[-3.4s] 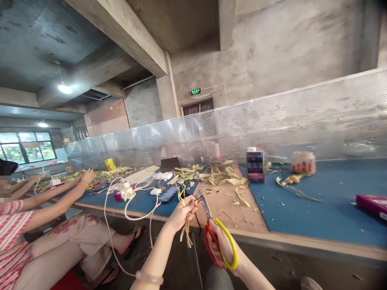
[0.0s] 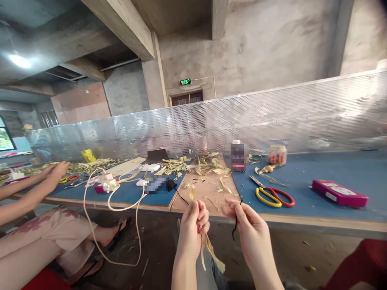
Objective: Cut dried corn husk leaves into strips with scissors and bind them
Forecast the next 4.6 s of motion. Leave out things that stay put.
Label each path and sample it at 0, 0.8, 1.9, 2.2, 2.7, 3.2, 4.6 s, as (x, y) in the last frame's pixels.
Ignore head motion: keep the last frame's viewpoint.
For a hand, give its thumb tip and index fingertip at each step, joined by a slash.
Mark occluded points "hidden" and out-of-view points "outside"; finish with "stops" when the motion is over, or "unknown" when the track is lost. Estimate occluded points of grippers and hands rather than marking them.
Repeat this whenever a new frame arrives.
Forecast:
bundle of corn husk strips: (200, 228) (190, 225) (219, 211) (222, 212) (221, 212) (220, 210) (218, 183)
short black cord: (236, 221) hidden (231, 222) (234, 221) (234, 223) (233, 223) (244, 223)
left hand: (196, 200)/(202, 211) (172, 202)/(180, 205) (215, 195)/(219, 204) (216, 196)/(222, 204) (214, 196)/(221, 204) (215, 197)/(223, 211) (222, 182)/(222, 187)
right hand: (236, 206)/(229, 206) (203, 246)/(217, 263) (226, 220)/(223, 223) (230, 217)/(226, 222) (228, 219)/(223, 219) (229, 219)/(221, 217) (237, 215)/(230, 217)

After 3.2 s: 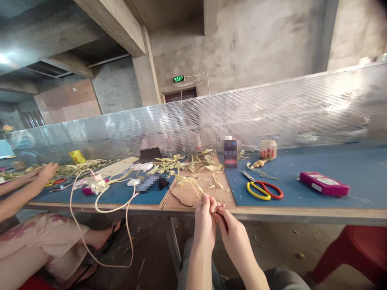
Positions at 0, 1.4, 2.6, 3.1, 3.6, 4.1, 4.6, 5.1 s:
bundle of corn husk strips: (210, 207) (208, 180) (211, 174) (214, 176) (205, 178) (204, 185) (205, 184) (208, 181)
short black cord: (223, 219) (234, 218) hidden (225, 187) hidden hidden hidden (224, 225)
left hand: (204, 194)/(212, 207) (213, 178)/(213, 184) (215, 181)/(215, 188) (216, 181)/(217, 189) (206, 177)/(206, 182) (204, 176)/(204, 182) (207, 176)/(209, 180) (212, 168)/(214, 169)
right hand: (219, 215)/(212, 213) (227, 210)/(220, 213) (211, 169)/(219, 178) (213, 159)/(213, 168) (212, 171)/(216, 167) (212, 200)/(208, 191) (209, 196)/(207, 203) (209, 194)/(210, 201)

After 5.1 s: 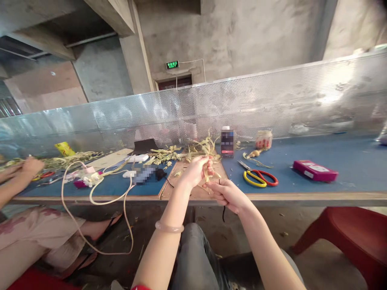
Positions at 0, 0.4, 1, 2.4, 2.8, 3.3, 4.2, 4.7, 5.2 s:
bundle of corn husk strips: (207, 171) (206, 168) (206, 170) (204, 167) (212, 166) (217, 171) (217, 175) (216, 176) (219, 176)
short black cord: (224, 212) (224, 211) (223, 215) (202, 209) (214, 205) (235, 199) (235, 205) (230, 176) (235, 192)
left hand: (211, 158)/(213, 159) (211, 153)/(211, 155) (213, 155)/(210, 157) (210, 155)/(206, 167) (217, 165)/(216, 170) (224, 179)/(223, 179) (219, 183)/(224, 180) (215, 185)/(216, 191) (218, 192)/(221, 189)
right hand: (209, 184)/(209, 190) (207, 183)/(214, 192) (207, 184)/(202, 191) (201, 203)/(196, 211) (219, 175)/(219, 170) (221, 168)/(221, 178) (222, 174)/(222, 182) (236, 179)/(230, 172) (229, 184)/(223, 182)

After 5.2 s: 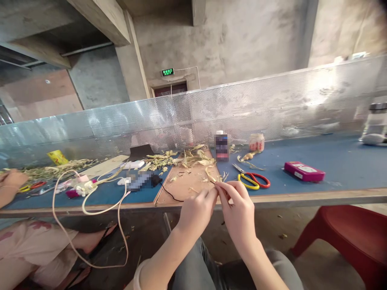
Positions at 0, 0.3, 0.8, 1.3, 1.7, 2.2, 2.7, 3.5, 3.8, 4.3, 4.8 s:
bundle of corn husk strips: (212, 180) (212, 178) (210, 180) (210, 178) (210, 180) (200, 202) (194, 208) (199, 226) (191, 224) (191, 211) (196, 214)
short black cord: (227, 196) (222, 185) (227, 204) (212, 183) (214, 200) (221, 201) (210, 184) (215, 201) (211, 195) (205, 190) (210, 195)
left hand: (212, 196)/(215, 193) (210, 190)/(212, 188) (212, 187)/(213, 183) (208, 187)/(211, 182) (206, 185)/(212, 186) (208, 185)/(216, 187) (203, 182)/(211, 188) (219, 207)/(221, 225) (215, 203)/(216, 215) (201, 188)/(206, 196) (204, 192)/(208, 201)
right hand: (221, 188)/(215, 186) (219, 180)/(227, 170) (218, 179)/(230, 162) (217, 180)/(228, 161) (216, 184)/(223, 178) (219, 186)/(219, 188) (218, 187)/(215, 192) (212, 193)/(211, 198) (214, 183)/(212, 191) (215, 194)/(210, 199) (218, 203)/(209, 202)

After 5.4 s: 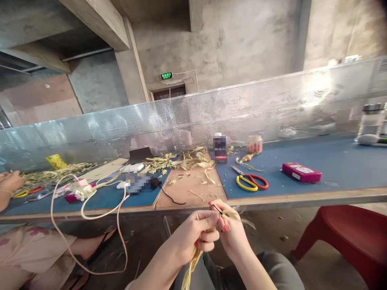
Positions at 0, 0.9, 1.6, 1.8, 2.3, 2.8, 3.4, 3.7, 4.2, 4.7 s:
bundle of corn husk strips: (206, 234) (186, 192) (191, 161) (199, 154) (202, 155) (200, 159) (202, 166) (203, 167) stops
short black cord: (218, 210) (202, 183) (197, 158) (202, 154) (203, 155) (201, 156) (202, 162) (203, 165) stops
left hand: (217, 214)/(222, 230) (203, 182)/(200, 192) (199, 157)/(198, 164) (192, 149)/(194, 151) (201, 159)/(202, 159) (200, 158)/(201, 160) (201, 162)/(202, 163) (201, 167)/(202, 167) (202, 170)/(203, 169) (204, 171)/(207, 170)
right hand: (212, 209)/(210, 207) (201, 178)/(203, 182) (196, 157)/(199, 162) (201, 154)/(203, 157) (204, 154)/(204, 156) (201, 156)/(202, 159) (203, 162)/(204, 167) (207, 164)/(206, 167) (208, 164)/(208, 164) (207, 165)/(204, 163)

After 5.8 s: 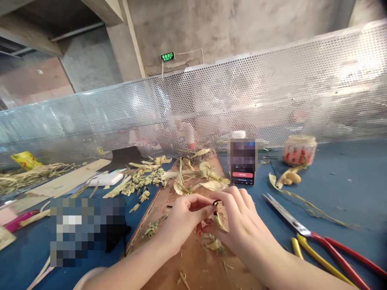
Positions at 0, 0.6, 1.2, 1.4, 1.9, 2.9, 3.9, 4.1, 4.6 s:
bundle of corn husk strips: (220, 217) (211, 218) (216, 221) stops
short black cord: (216, 205) (212, 195) (211, 194) (216, 192) (213, 201) (215, 214) (213, 210) stops
left hand: (218, 205)/(216, 210) (209, 200)/(207, 201) (211, 202)/(211, 202) (213, 204)/(214, 205) (215, 205)/(215, 208) (217, 209)/(218, 210) (215, 210)/(217, 207) (215, 210)/(217, 208) (216, 211)/(215, 210)
right hand: (209, 221)/(212, 203) (209, 218)/(212, 226) (214, 203)/(210, 202) (216, 202)/(211, 207) (219, 204)/(215, 209) (222, 205)/(217, 214) (224, 200)/(216, 208) (227, 199)/(215, 205) (221, 200)/(210, 190)

